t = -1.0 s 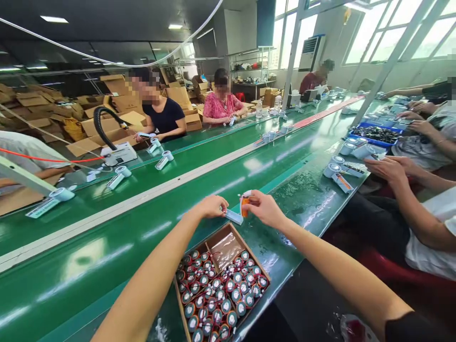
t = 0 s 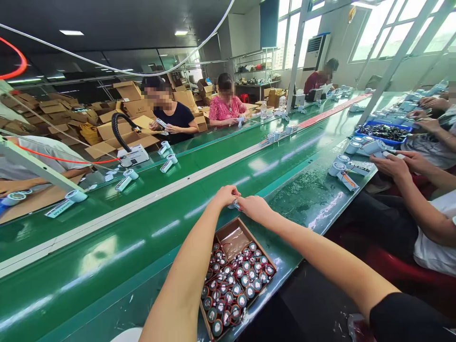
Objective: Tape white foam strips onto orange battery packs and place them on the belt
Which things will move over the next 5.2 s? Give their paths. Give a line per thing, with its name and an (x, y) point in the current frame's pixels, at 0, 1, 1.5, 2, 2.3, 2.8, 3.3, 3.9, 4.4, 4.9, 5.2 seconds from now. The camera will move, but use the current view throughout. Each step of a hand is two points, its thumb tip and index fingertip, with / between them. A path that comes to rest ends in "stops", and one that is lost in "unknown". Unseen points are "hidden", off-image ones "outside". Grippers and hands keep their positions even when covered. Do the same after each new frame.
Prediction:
light blue plastic fan housing: (234, 203) (240, 197) (231, 184) (230, 202) stops
white foam tape roll: (128, 336) (128, 336) (128, 336) outside (100, 341) (133, 325) (135, 322) (138, 323) (141, 313) (171, 333) (187, 341)
orange battery pack: hidden hidden hidden hidden hidden hidden hidden (203, 245) (209, 247) (223, 323) (230, 318)
right hand: (242, 207)/(241, 202) (240, 211)/(245, 205) (233, 190)/(234, 188) outside outside (206, 250)/(210, 241) (206, 248)/(209, 236) (213, 251)/(215, 248) (227, 247)/(234, 237) (222, 300)/(217, 289) (225, 309)/(218, 298)

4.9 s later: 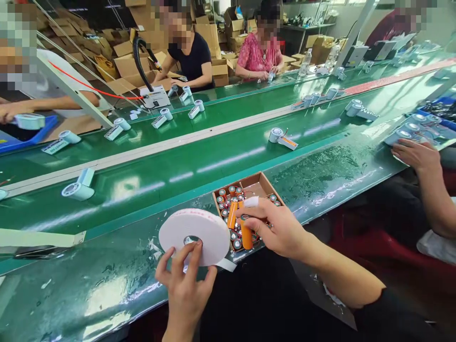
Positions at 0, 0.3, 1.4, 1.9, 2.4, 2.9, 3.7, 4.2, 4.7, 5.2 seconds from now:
white foam tape roll: (194, 238) (206, 245) (161, 243) (155, 251) stops
light blue plastic fan housing: (81, 186) (81, 186) (81, 186) (81, 186) (186, 139) (264, 152) (273, 147) (268, 145) (265, 134) (272, 142)
orange battery pack: (246, 234) (250, 236) (311, 174) (315, 167) (317, 162) (290, 147) (277, 147) (273, 137) (268, 128) (277, 135)
left hand: (208, 262)/(202, 246) (211, 271)/(212, 251) (193, 255)/(172, 242) (112, 204)/(93, 197) (183, 155)/(188, 148) (247, 160)/(250, 162) (259, 152)/(257, 154) (261, 146)/(260, 148) (252, 135)/(249, 140) (194, 209)/(189, 199)
right hand: (246, 220)/(241, 212) (244, 228)/(238, 221) (313, 179)/(315, 171) unknown

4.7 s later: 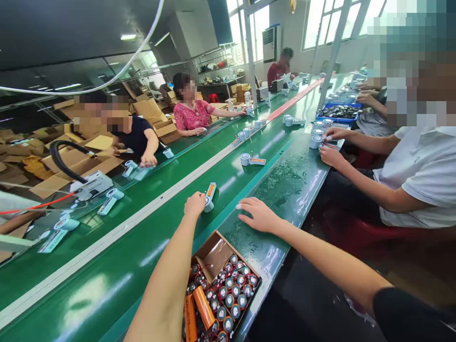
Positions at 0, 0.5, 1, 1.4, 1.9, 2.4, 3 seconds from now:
light blue plastic fan housing: (209, 199) (211, 214) stops
orange battery pack: (211, 191) (214, 203) stops
orange battery pack: (203, 307) (203, 307) (203, 307) (203, 307) (215, 316) (223, 316) outside
left hand: (206, 196)/(206, 199) (153, 341)/(148, 322) outside outside outside outside outside
right hand: (240, 218)/(237, 210) (280, 245)/(275, 238) outside outside (232, 314)/(220, 333) (224, 327)/(213, 323) outside

